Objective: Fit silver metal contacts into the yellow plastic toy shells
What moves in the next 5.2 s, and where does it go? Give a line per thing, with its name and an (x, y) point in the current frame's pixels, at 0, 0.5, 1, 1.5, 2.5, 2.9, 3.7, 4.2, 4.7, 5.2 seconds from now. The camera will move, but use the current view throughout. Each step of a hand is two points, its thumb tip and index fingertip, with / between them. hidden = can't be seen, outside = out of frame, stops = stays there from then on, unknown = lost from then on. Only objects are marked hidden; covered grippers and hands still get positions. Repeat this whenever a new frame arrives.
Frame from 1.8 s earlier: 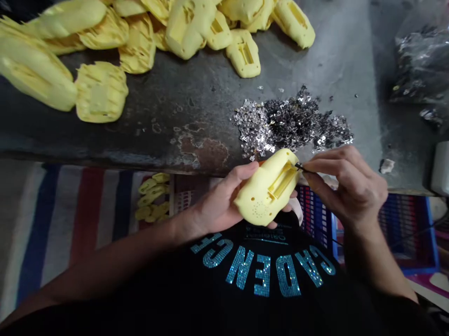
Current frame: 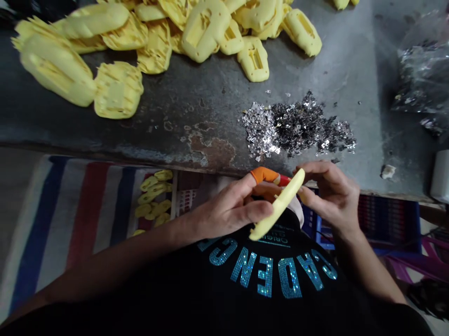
yellow plastic toy shell: (279, 203) (221, 168) (229, 159) (233, 161) (263, 183) (264, 186) (264, 187) (267, 187) (269, 187) (246, 162)
left hand: (266, 203)/(286, 182) (226, 189)/(223, 128) (208, 153)/(239, 140) (214, 158)/(242, 140) (247, 174)/(266, 163) (252, 170)/(281, 168) (254, 173)/(275, 158) (257, 185)/(269, 165) (251, 190)/(255, 184) (236, 157)/(253, 144)
right hand: (295, 188)/(299, 172) (275, 186)/(271, 183) (283, 157)/(279, 157) (280, 160)/(279, 160) (279, 175)/(280, 177) (283, 177)/(287, 180) (276, 180)/(276, 178) (272, 186)/(272, 152) (276, 188)/(284, 157) (308, 160)/(305, 159)

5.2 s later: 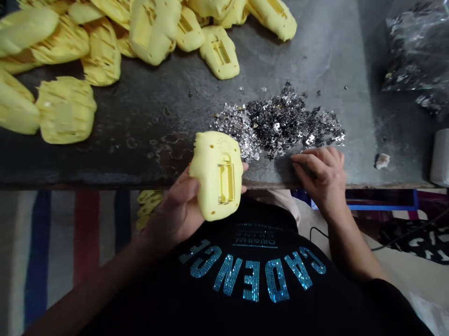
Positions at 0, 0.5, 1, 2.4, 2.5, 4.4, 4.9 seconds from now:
yellow plastic toy shell: (217, 175) (226, 182) (241, 196) (242, 203) (242, 203) hidden hidden
yellow plastic toy shell: (220, 52) (220, 52) (220, 52) (220, 52) (220, 52) hidden outside
yellow plastic toy shell: (188, 30) (188, 30) (188, 30) (188, 30) (188, 30) (188, 30) (243, 40)
small silver metal contact: hidden hidden (263, 182) (252, 191) (253, 191) hidden hidden
left hand: (200, 174)/(227, 152) (203, 170)/(241, 160) (220, 177)/(259, 180) (223, 186)/(263, 179) (224, 187)/(262, 178) (103, 229)/(79, 207) (169, 155)/(176, 139)
right hand: (294, 160)/(290, 159) (287, 163)/(282, 163) (268, 190)/(262, 188) (262, 192)/(256, 199) (262, 192)/(256, 198) unknown

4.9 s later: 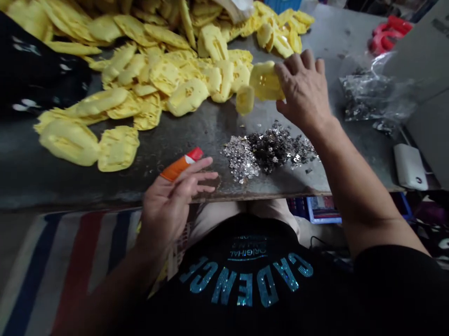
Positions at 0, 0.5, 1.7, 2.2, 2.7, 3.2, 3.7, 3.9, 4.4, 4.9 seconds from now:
yellow plastic toy shell: (268, 81) (245, 219) (260, 202) (249, 210) stops
yellow plastic toy shell: (245, 100) (262, 121) stops
small silver metal contact: hidden hidden (299, 180) (268, 185) (265, 182) (263, 185) (264, 187) (266, 186) hidden hidden
left hand: (199, 172)/(202, 162) (238, 209)/(248, 216) (252, 181)/(271, 184) (245, 186)/(267, 185) (244, 185)/(268, 187) (244, 183)/(271, 188) (245, 184)/(271, 185) (244, 183)/(267, 181) (243, 186)/(268, 180) (247, 210)/(261, 193)
right hand: (274, 101)/(271, 77) (267, 216)/(249, 200) (299, 185)/(300, 184) (270, 188)/(270, 186) (269, 188)/(265, 189) (271, 190)/(261, 190) (271, 191)/(259, 188) (273, 188)/(262, 188) (271, 188)/(260, 186) (265, 196)/(263, 185)

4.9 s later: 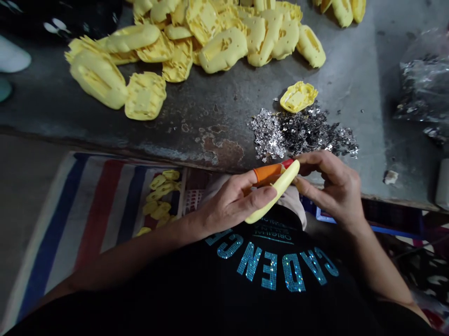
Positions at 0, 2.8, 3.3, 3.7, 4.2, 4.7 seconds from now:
yellow plastic toy shell: (274, 191) hidden hidden hidden (279, 155) (273, 156)
small silver metal contact: hidden hidden hidden hidden (308, 161) (295, 159)

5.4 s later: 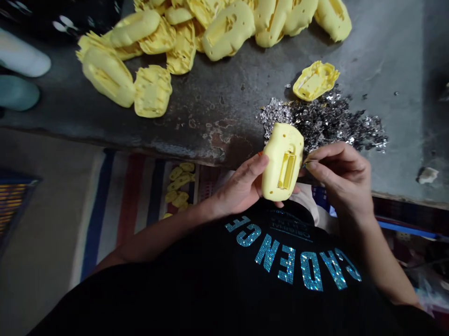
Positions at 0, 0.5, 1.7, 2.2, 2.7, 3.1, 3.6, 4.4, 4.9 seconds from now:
yellow plastic toy shell: (283, 162) (283, 173) (223, 129) (228, 140) (236, 155) (268, 185) (274, 179) (274, 186) (274, 182)
small silver metal contact: hidden hidden hidden hidden hidden (301, 178) (292, 172) (295, 172) (291, 177)
left hand: (265, 151)/(294, 151) (270, 155)/(304, 163) (229, 141)/(228, 119) unknown

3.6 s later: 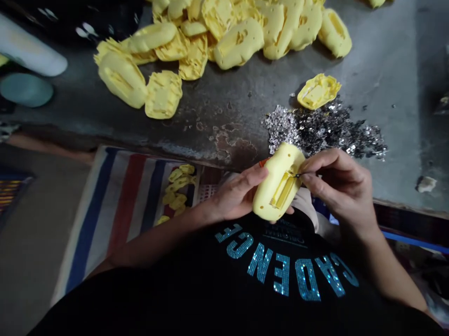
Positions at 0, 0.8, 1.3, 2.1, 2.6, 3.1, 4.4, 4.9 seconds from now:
yellow plastic toy shell: (279, 182) (278, 190) (279, 185) (279, 184) (279, 193) (283, 193) hidden hidden
left hand: (265, 166)/(296, 165) (266, 167)/(296, 168) (265, 170)/(290, 171) (264, 171)/(296, 166) (268, 171)/(298, 168) (278, 181)/(292, 166) unknown
right hand: (297, 181)/(306, 175) (297, 184)/(308, 175) (297, 188)/(306, 179) (297, 187)/(306, 180) (297, 184)/(304, 179) (296, 185)/(298, 187) (117, 279)/(87, 264) unknown

